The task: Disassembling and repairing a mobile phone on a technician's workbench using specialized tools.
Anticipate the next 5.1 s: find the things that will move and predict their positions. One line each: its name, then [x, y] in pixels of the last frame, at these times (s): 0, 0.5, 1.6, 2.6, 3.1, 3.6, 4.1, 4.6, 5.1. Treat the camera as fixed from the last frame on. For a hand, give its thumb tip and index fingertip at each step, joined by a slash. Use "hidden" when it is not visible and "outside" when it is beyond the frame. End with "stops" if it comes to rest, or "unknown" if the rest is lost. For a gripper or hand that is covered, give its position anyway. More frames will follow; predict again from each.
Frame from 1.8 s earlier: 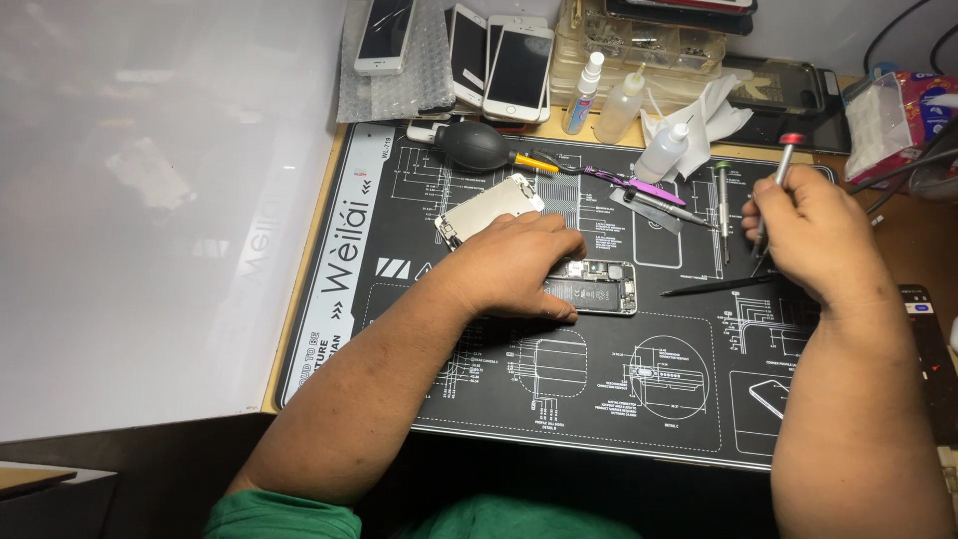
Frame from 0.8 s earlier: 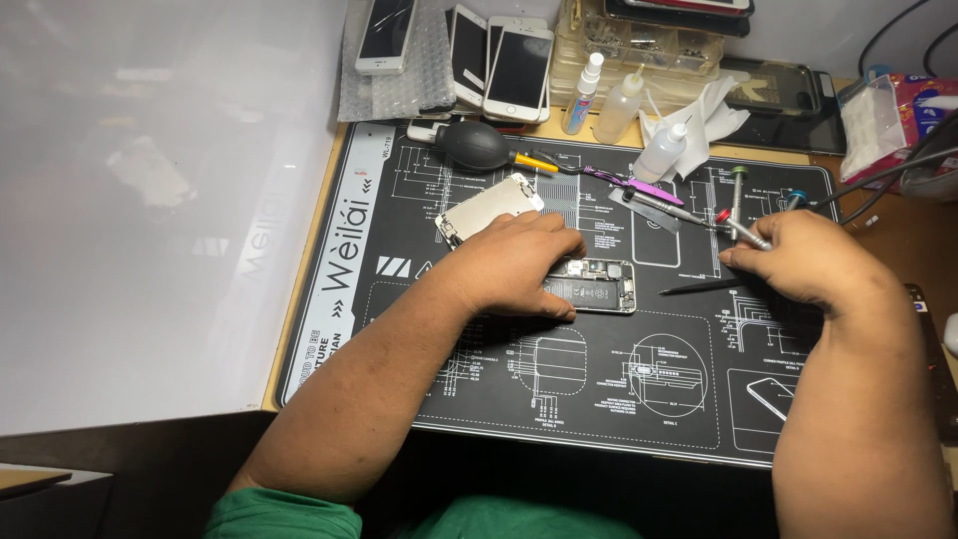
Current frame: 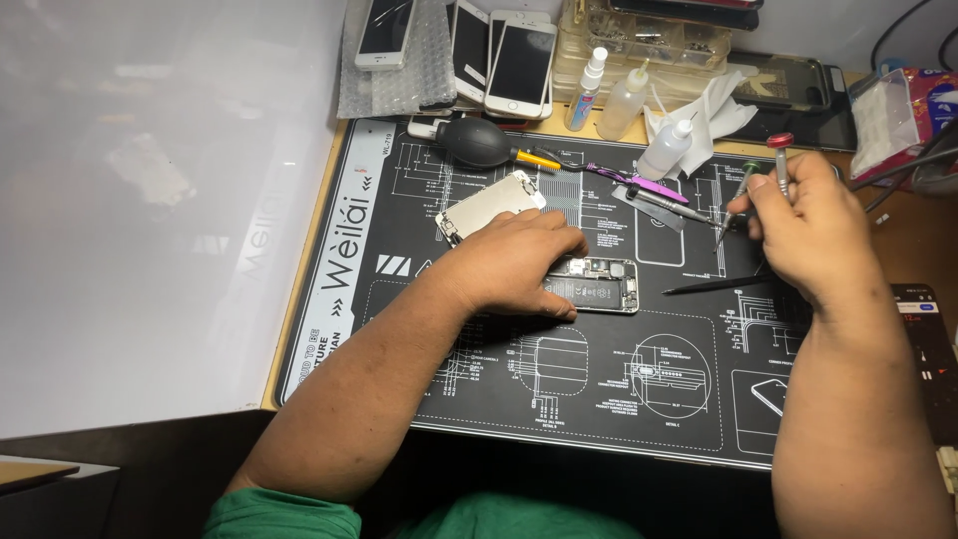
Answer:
red-capped silver screwdriver: [783, 183] [678, 218] [656, 208] [664, 206] [684, 192] [672, 196] [685, 187] [673, 198] [642, 217]
green-capped silver screwdriver: [735, 204] [771, 216] stops
left hand: [572, 322]/[581, 257] [618, 236]/[621, 216] [608, 237]/[620, 228] [594, 232]/[608, 200] [591, 214]/[591, 197] [594, 217]/[594, 202] [581, 200]/[596, 182] [571, 328]/[575, 247] [562, 323]/[569, 259]
right hand: [757, 178]/[759, 183] [614, 219]/[618, 213] [642, 206]/[634, 208] [663, 203]/[649, 198] [689, 188]/[668, 186] [673, 196]/[652, 189] [692, 180]/[672, 180] [665, 218]/[678, 160] [624, 249]/[652, 162]

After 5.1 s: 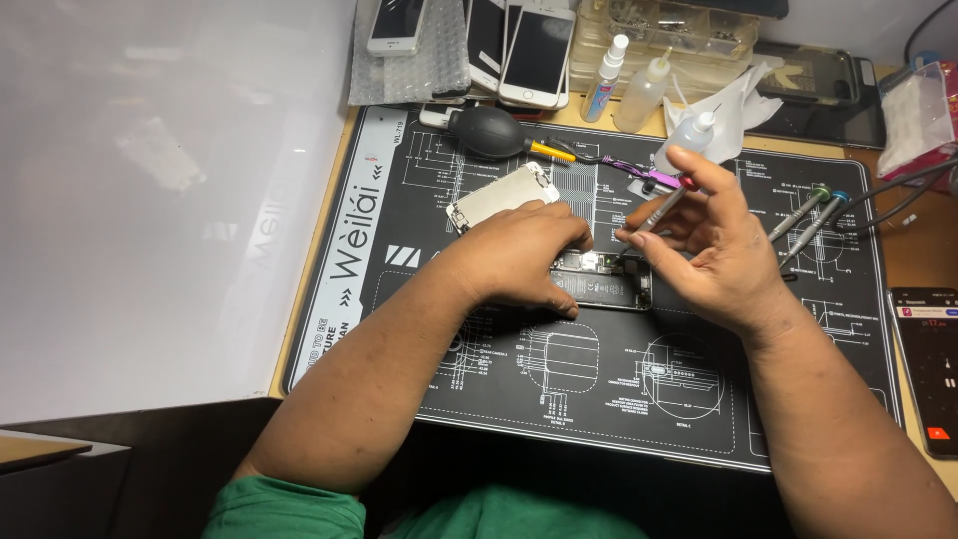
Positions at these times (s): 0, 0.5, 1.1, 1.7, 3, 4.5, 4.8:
red-capped silver screwdriver: [659, 214] [644, 220] [624, 240] [622, 238] [634, 229] stops
left hand: [572, 320]/[580, 255] [573, 320]/[579, 254] [569, 322]/[578, 238] [534, 305]/[575, 224] [559, 294]/[573, 243] [570, 296]/[582, 242] [569, 297]/[583, 242]
right hand: [638, 246]/[671, 156] [623, 249]/[646, 171] [618, 252]/[618, 211] [623, 245]/[618, 207] [626, 259]/[633, 178] [632, 248]/[644, 169] [624, 252]/[638, 176]

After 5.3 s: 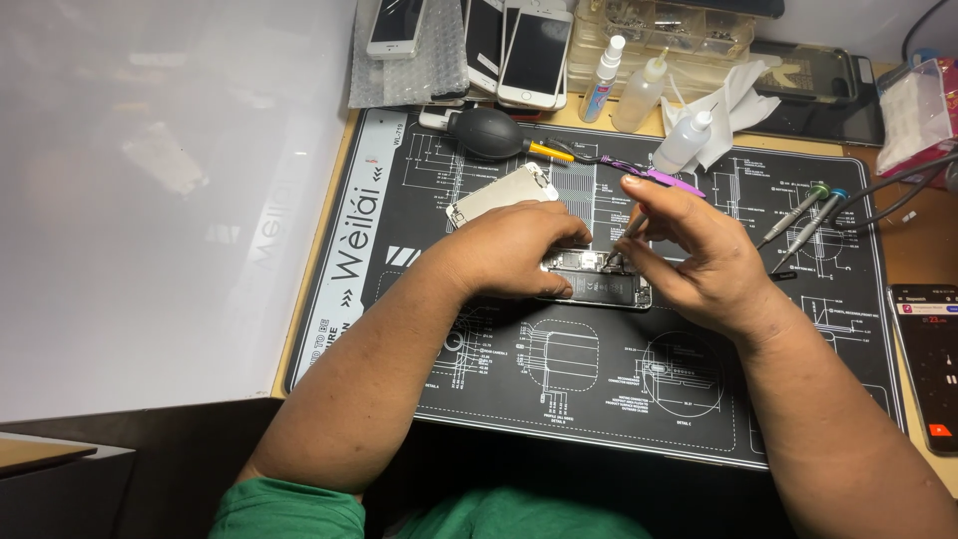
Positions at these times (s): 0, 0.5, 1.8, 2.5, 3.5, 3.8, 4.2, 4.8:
red-capped silver screwdriver: [633, 228] [633, 226] [660, 204] [691, 183] [659, 218] [652, 221] stops
left hand: [567, 295]/[581, 240] [568, 296]/[582, 239] [591, 253]/[589, 249] [599, 197]/[597, 201] [595, 237]/[581, 227] [579, 317]/[583, 254] stops
right hand: [627, 245]/[627, 180] [624, 253]/[630, 173] [646, 226]/[704, 136] [670, 198]/[742, 121] [646, 244]/[659, 175] [638, 246]/[652, 175] stops

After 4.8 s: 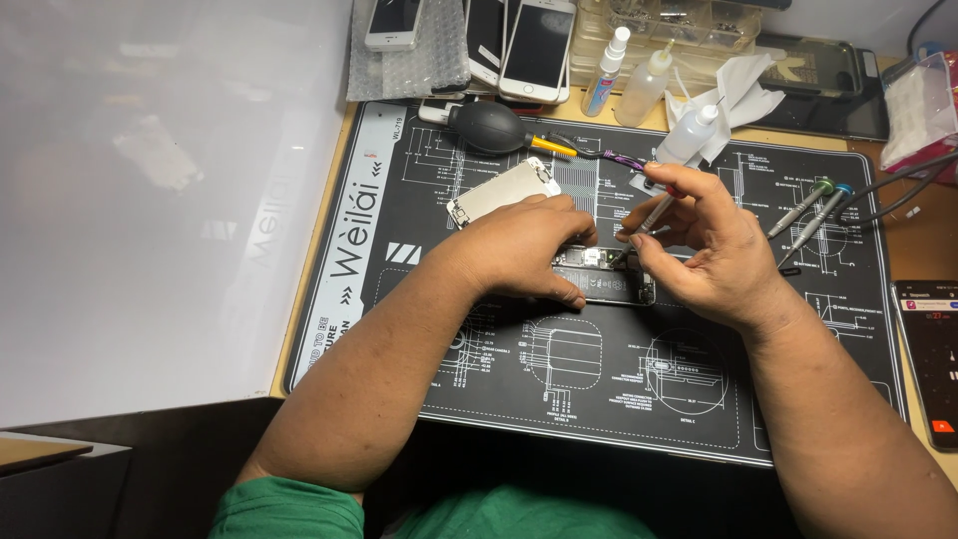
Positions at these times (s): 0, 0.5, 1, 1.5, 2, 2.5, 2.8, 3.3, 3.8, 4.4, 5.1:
red-capped silver screwdriver: [651, 219] [638, 235] [625, 243] [645, 232] [641, 233] [644, 224] [658, 217] [684, 186] [705, 175] [704, 176] [667, 209]
left hand: [585, 312]/[584, 244] [585, 311]/[584, 246] [581, 308]/[582, 252] [581, 310]/[585, 251] [585, 313]/[582, 243] [585, 310]/[583, 241] [583, 232]/[589, 216] [607, 231]/[605, 229] [595, 184]/[591, 177] [602, 189]/[608, 189] [596, 264]/[593, 253]
right hand: [638, 243]/[652, 169] [621, 249]/[621, 201] [630, 249]/[613, 214] [646, 242]/[644, 196] [635, 248]/[628, 199] [635, 252]/[634, 173] [648, 237]/[672, 152] [671, 203]/[730, 120] [690, 189]/[760, 109] [686, 190]/[754, 108] [652, 236]/[665, 155]

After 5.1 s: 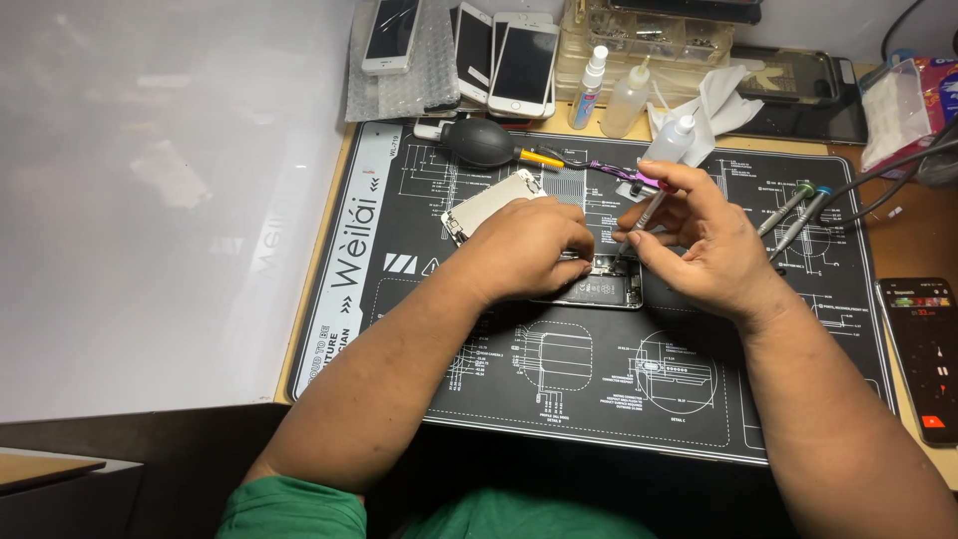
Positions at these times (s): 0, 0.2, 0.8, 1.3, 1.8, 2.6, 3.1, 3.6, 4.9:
red-capped silver screwdriver: [648, 214] [645, 215] [645, 217] [638, 226] [636, 228] [634, 235] [635, 232] [638, 229] [642, 223]
left hand: [585, 269]/[582, 259] [581, 271]/[588, 250] [577, 277]/[585, 244] [577, 279]/[587, 241] [577, 278]/[588, 240] [526, 242]/[568, 222] [557, 246]/[571, 229] [563, 246]/[574, 228] [555, 224]/[568, 216]
right hand: [635, 241]/[644, 164] [636, 239]/[643, 164] [637, 240]/[643, 165] [624, 244]/[625, 181] [621, 246]/[621, 193] [621, 255]/[619, 204] [634, 237]/[621, 192] [635, 235]/[622, 188] [640, 239]/[649, 165]

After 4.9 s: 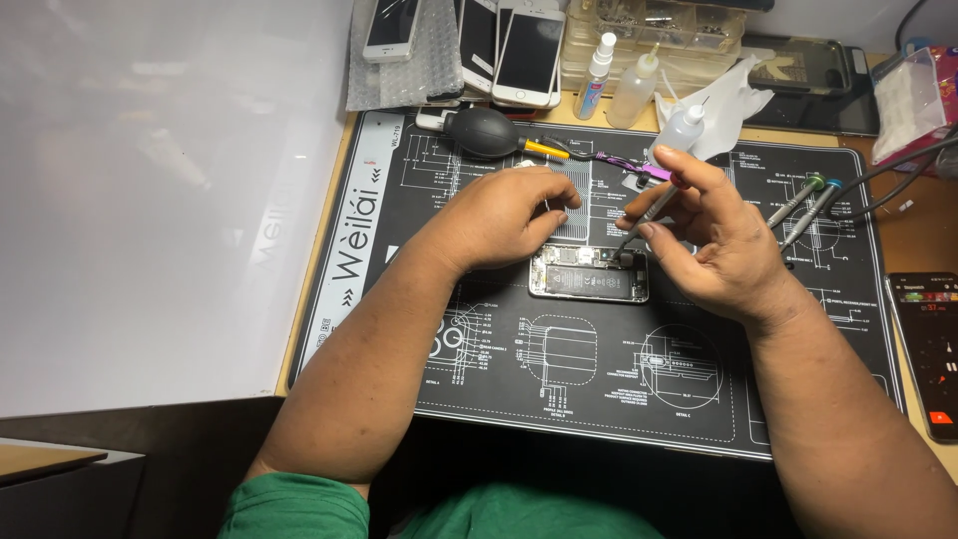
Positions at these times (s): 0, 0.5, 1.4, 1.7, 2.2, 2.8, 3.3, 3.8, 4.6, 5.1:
red-capped silver screwdriver: [650, 216] [657, 195] [676, 182] [686, 178] [699, 177] [689, 180] [699, 173] [705, 170] [686, 188] [617, 269]
left hand: [560, 217]/[573, 208] [596, 242]/[593, 238] [604, 197]/[610, 192] [583, 164]/[587, 160] [594, 257]/[585, 259] [602, 259]/[596, 272] [602, 256]/[591, 241] [582, 187]/[575, 187] [566, 153]/[560, 153] [552, 164]/[545, 155]
right hand: [647, 232]/[658, 156] [644, 215]/[682, 136] [662, 198]/[710, 119] [674, 194]/[726, 112] [681, 193]/[751, 97] [677, 193]/[736, 104] [683, 189]/[746, 99] [691, 185]/[758, 93] [692, 204]/[669, 159] [609, 277]/[605, 268]

